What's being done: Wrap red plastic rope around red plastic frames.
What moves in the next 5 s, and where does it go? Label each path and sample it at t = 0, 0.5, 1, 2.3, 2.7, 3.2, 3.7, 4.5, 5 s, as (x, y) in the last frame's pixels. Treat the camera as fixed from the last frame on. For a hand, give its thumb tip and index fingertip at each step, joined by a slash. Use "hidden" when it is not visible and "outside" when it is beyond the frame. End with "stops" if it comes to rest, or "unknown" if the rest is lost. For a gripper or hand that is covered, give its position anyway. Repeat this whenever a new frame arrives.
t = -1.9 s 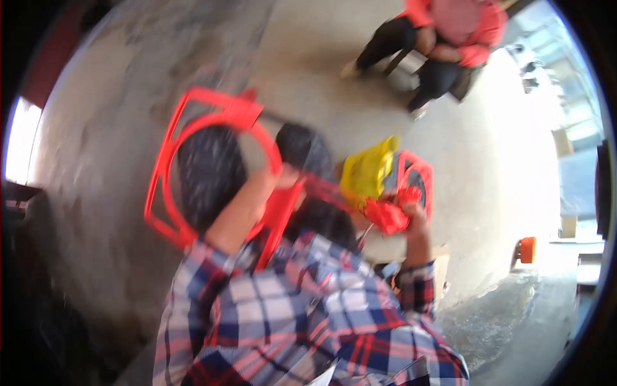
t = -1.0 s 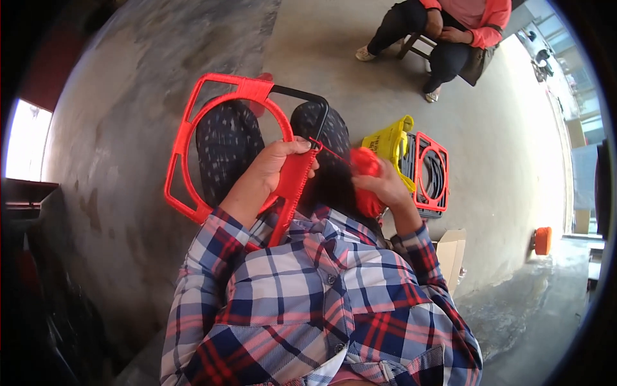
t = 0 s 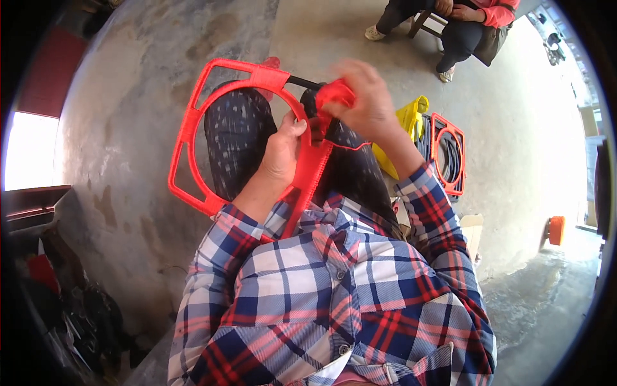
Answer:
bundle of red plastic rope: (335, 97) (359, 119) (465, 168) (338, 127) (339, 124) (366, 154) (446, 167) (397, 172) (356, 106)
left hand: (303, 123)/(312, 106) (315, 119)/(328, 124) (325, 130)/(326, 136) (326, 139)/(323, 143) (330, 144)/(329, 146) (315, 127)/(319, 132) (318, 131)/(323, 136) (313, 131)/(317, 135) (300, 119)/(299, 99)
right hand: (331, 101)/(332, 83) (382, 128)/(380, 112) (474, 146)/(466, 134) (337, 122)/(342, 77) (324, 117)/(334, 74) (379, 148)/(375, 133) (451, 143)/(450, 143) (392, 158)/(392, 151) (323, 115)/(315, 102)

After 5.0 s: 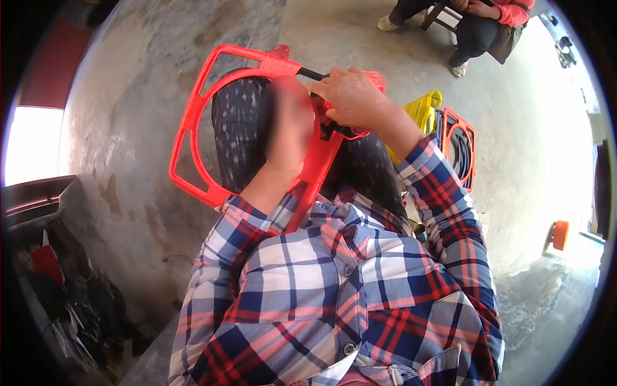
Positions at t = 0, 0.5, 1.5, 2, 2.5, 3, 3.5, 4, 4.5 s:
bundle of red plastic rope: (364, 96) (327, 99) (385, 175) (460, 145) (353, 123) (361, 110) (465, 183) (419, 152) (339, 98)
left hand: (307, 110)/(306, 88) (309, 105)/(332, 106) (330, 117)/(334, 125) (324, 119)/(327, 123) (339, 134)/(338, 138) (338, 128)/(338, 132) (325, 113)/(329, 121) (323, 120)/(329, 122) (308, 111)/(312, 94)
right hand: (331, 106)/(323, 92) (355, 121)/(361, 113) (373, 170)/(378, 148) (479, 145)/(474, 120) (350, 114)/(360, 60) (369, 112)/(380, 102) (477, 164)/(467, 164) (429, 138)/(421, 127) (342, 104)/(334, 88)

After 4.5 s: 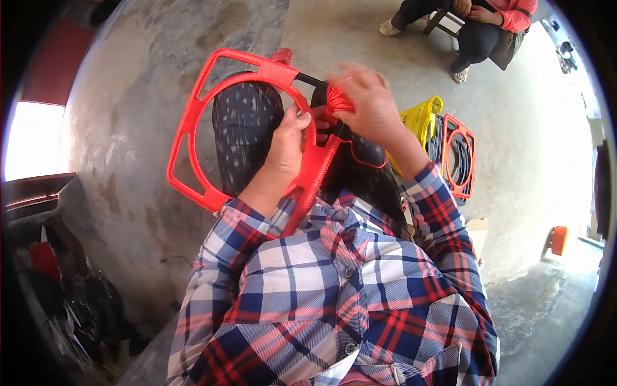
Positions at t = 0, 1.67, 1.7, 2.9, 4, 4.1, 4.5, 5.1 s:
bundle of red plastic rope: (338, 101) (364, 157) (364, 156) (354, 134) (457, 177) (421, 162) (388, 189) (345, 104)
left hand: (307, 114)/(311, 97) (336, 126)/(335, 134) (336, 126)/(336, 134) (334, 128)/(336, 136) (324, 123)/(327, 127) (330, 124)/(333, 128) (325, 119)/(329, 124) (313, 115)/(311, 98)
right hand: (341, 107)/(334, 91) (373, 144)/(373, 131) (356, 150)/(358, 138) (348, 137)/(360, 92) (465, 155)/(461, 152) (416, 146)/(415, 129) (378, 189)/(385, 182) (354, 111)/(340, 91)

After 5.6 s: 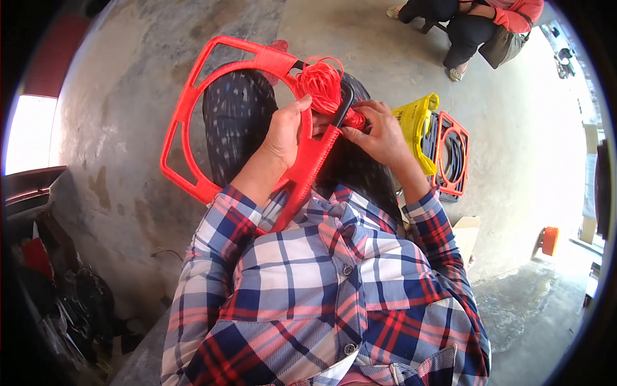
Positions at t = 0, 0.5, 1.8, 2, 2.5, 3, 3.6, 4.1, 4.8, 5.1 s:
bundle of red plastic rope: (328, 95) (492, 177) (362, 144) (348, 119) (354, 110) (445, 167) (366, 159) (400, 151) (347, 98) (324, 90)
left hand: (308, 96)/(332, 101) (322, 113)/(326, 119) (329, 118)/(332, 124) (336, 121)/(337, 125) (339, 122)/(342, 125) (325, 113)/(326, 118) (322, 115)/(325, 118) (316, 113)/(322, 118) (295, 100)/(315, 100) (301, 91)/(328, 97)
right hand: (349, 126)/(357, 111) (512, 170)/(504, 145) (354, 139)/(359, 87) (347, 117)/(363, 57) (364, 125)/(375, 103) (456, 164)/(455, 157) (356, 155)/(356, 144) (402, 134)/(401, 130) (378, 94)/(388, 75) (344, 128)/(353, 110)

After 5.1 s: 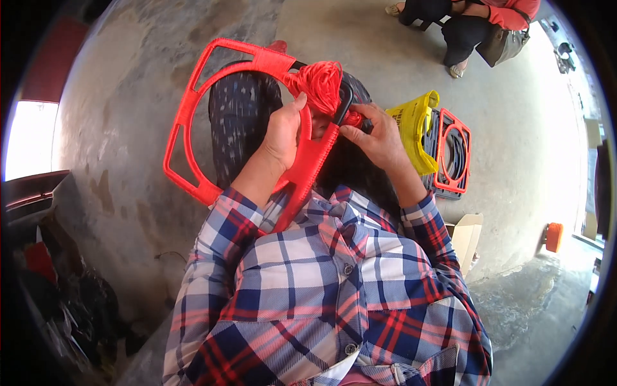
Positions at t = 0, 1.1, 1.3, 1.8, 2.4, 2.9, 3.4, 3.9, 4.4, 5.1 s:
bundle of red plastic rope: (325, 92) (373, 154) (377, 171) (515, 170) (367, 150) (346, 91) (468, 162) (374, 165) (413, 120) (316, 97)
left hand: (302, 93)/(329, 98) (330, 118)/(333, 123) (329, 114)/(329, 122) (323, 114)/(326, 121) (322, 123)/(325, 127) (340, 125)/(341, 130) (318, 115)/(321, 121) (323, 116)/(328, 121) (322, 117)/(329, 120) (303, 102)/(328, 108)
right hand: (345, 128)/(354, 110) (355, 145)/(358, 132) (363, 166)/(366, 151) (528, 162)/(523, 159) (350, 138)/(347, 92) (347, 95)/(356, 73) (484, 146)/(475, 139) (351, 157)/(355, 150) (415, 99)/(412, 84) (351, 127)/(359, 110)

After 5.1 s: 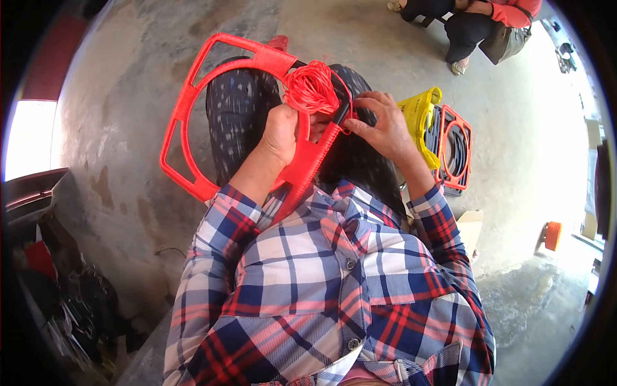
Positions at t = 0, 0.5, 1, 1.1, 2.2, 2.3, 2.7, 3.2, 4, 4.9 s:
bundle of red plastic rope: (314, 91) (314, 91) (316, 91) (319, 94) (366, 161) (389, 154) (507, 157) (351, 124) (457, 167) (390, 190)
left hand: (301, 96)/(327, 102) (297, 94)/(323, 97) (295, 94)/(324, 97) (297, 96)/(324, 98) (329, 112)/(331, 117) (330, 114)/(331, 119) (324, 112)/(326, 117) (330, 110)/(342, 121) (315, 98)/(327, 112) (319, 97)/(325, 109)
right hand: (350, 121)/(359, 104) (361, 106)/(362, 106) (348, 124)/(352, 106) (356, 119)/(354, 107) (354, 158)/(354, 140) (379, 144)/(380, 128) (529, 154)/(524, 147) (355, 118)/(353, 77) (472, 149)/(459, 137) (381, 194)/(389, 186)

